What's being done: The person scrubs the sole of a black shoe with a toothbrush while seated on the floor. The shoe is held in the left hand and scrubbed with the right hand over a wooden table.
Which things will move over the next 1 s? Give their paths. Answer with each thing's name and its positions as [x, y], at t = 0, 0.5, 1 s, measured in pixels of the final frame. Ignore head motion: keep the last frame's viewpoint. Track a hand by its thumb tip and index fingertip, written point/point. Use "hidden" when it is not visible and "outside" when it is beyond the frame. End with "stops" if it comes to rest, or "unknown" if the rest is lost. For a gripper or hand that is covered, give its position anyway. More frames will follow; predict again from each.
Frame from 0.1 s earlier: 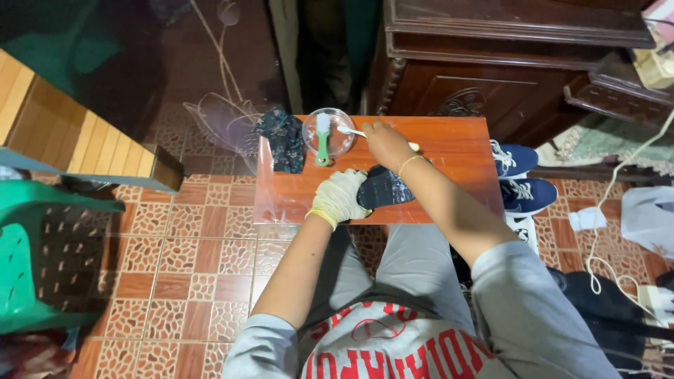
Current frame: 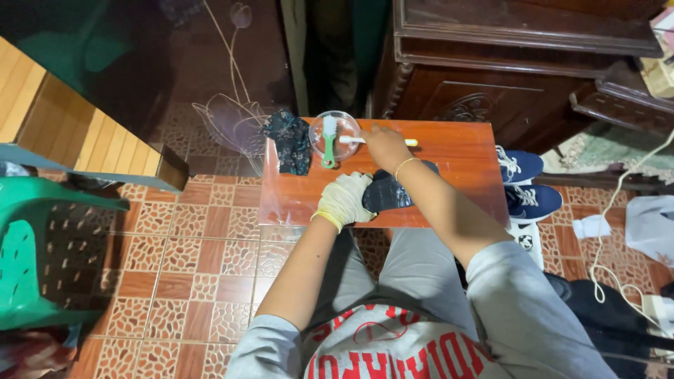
white and yellow toothbrush: [379, 141] [405, 149] [439, 194]
right hand: [371, 143]/[364, 137] [415, 155]/[407, 151] [445, 196]/[442, 200]

